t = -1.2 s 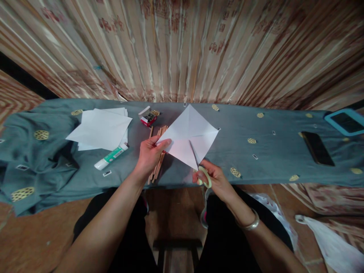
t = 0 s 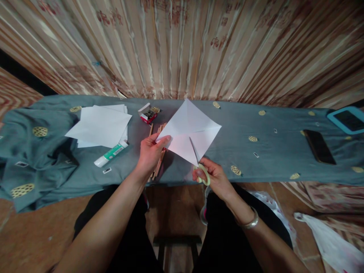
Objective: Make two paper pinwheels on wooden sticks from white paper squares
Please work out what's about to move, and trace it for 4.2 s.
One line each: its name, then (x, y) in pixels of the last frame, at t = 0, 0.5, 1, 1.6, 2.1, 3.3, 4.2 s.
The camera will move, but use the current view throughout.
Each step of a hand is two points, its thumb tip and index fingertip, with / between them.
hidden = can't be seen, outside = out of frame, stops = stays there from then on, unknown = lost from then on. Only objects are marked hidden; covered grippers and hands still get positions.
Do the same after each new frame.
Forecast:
creased white paper square: (189, 131) (175, 121) (196, 161) (204, 144) (190, 140) (170, 126) (170, 125)
scissors with pale green handles: (199, 164) (206, 173) (232, 145) (235, 139) (219, 139) (193, 166) (193, 166)
left hand: (172, 138)/(170, 137) (160, 131)/(158, 129) (185, 156)/(182, 154) (190, 153)/(189, 140) (183, 142)/(178, 136) (160, 129)/(159, 126) (159, 129)/(158, 125)
right hand: (195, 170)/(196, 169) (205, 180)/(196, 168) (216, 155)/(224, 140) (219, 142)/(225, 139) (209, 141)/(210, 140) (189, 173)/(187, 173) (189, 174)/(188, 173)

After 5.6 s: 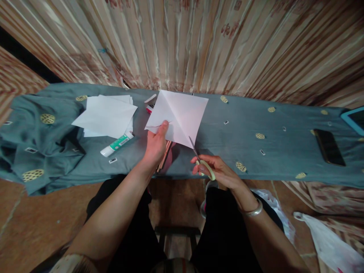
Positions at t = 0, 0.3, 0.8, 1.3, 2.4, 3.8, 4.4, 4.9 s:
creased white paper square: (177, 118) (178, 118) (178, 118) (177, 118) hidden (185, 126) stops

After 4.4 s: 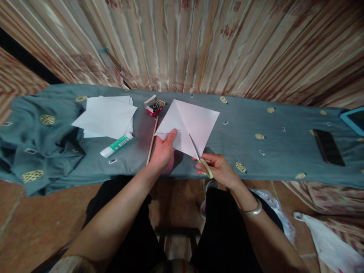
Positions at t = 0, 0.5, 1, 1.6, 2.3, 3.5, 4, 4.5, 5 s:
creased white paper square: (187, 127) (186, 128) (187, 129) (188, 129) (177, 124) (197, 131) (186, 128) (176, 117) (181, 118)
scissors with pale green handles: (200, 158) (200, 158) (201, 157) (201, 157) (232, 156) (227, 137) (218, 145) (205, 163) (203, 162)
left hand: (176, 129)/(177, 124) (178, 128)/(177, 121) (178, 130)/(179, 123) (178, 130)/(178, 122) (167, 126)/(166, 123) (191, 136)/(192, 136) (173, 130)/(175, 126) (163, 119)/(163, 113) (168, 122)/(169, 116)
right hand: (194, 167)/(192, 163) (194, 166)/(193, 162) (193, 169)/(192, 161) (194, 170)/(193, 162) (227, 161)/(218, 158) (214, 138)/(216, 136) (213, 143)/(207, 148) (206, 169)/(196, 168) (200, 168)/(192, 167)

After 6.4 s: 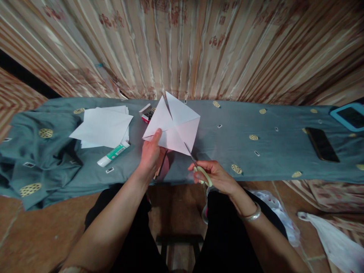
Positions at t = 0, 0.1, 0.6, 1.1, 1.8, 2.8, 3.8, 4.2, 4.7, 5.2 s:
creased white paper square: (173, 125) (173, 125) (173, 125) (179, 130) (178, 129) (182, 133) (182, 133) (181, 133) (182, 135) (198, 153)
scissors with pale green handles: (197, 165) (197, 165) (197, 165) (198, 165) (197, 165) (197, 164) (197, 163) (197, 166) (244, 154) (229, 146)
left hand: (160, 129)/(160, 123) (160, 129)/(160, 123) (160, 129)/(161, 123) (166, 132)/(165, 125) (165, 132)/(165, 126) (170, 135)/(170, 130) (171, 135)/(170, 130) (168, 135)/(169, 129) (170, 135)/(170, 132) (188, 144)/(186, 143)
right hand: (191, 176)/(190, 172) (191, 176)/(189, 172) (191, 176)/(191, 172) (191, 172)/(190, 171) (188, 173)/(190, 172) (189, 173)/(189, 171) (189, 175)/(192, 170) (190, 175)/(190, 173) (242, 156)/(226, 154) (216, 154)/(217, 148)

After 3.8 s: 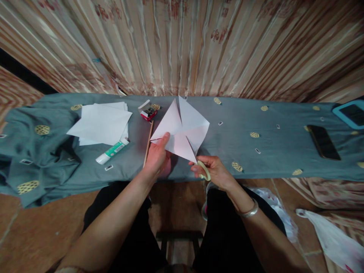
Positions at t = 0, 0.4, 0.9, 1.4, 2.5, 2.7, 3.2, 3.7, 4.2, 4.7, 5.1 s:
creased white paper square: (181, 130) (181, 130) (182, 132) (198, 151) (161, 122) (167, 124) (171, 127) stops
scissors with pale green handles: (197, 161) (197, 164) (245, 152) (230, 143) (199, 166) (196, 166) stops
left hand: (170, 132)/(170, 126) (168, 132)/(168, 126) (169, 132)/(170, 128) (187, 141)/(186, 140) (158, 129)/(158, 125) (163, 130)/(163, 125) (168, 133)/(167, 126) (169, 135)/(168, 130) (170, 135)/(168, 125) (170, 134)/(167, 125) (176, 140)/(170, 128)
right hand: (188, 172)/(191, 168) (190, 172)/(190, 171) (243, 153)/(227, 151) (216, 152)/(218, 145) (197, 172)/(191, 175) (192, 173)/(188, 176) (191, 171)/(190, 176) (191, 173)/(190, 177) (189, 175)/(190, 176) stops

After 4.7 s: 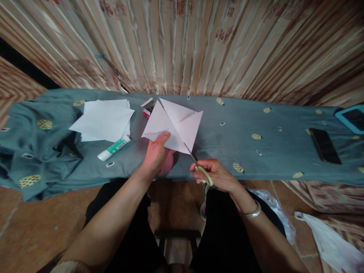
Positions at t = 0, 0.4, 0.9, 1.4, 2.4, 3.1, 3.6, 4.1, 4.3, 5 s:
creased white paper square: (172, 125) (173, 125) (177, 129) (178, 130) (181, 133) stops
left hand: (172, 133)/(170, 124) (178, 139)/(172, 126) (182, 144)/(177, 131) (184, 145)/(178, 133) (187, 148)/(180, 133) (188, 150)/(181, 133) stops

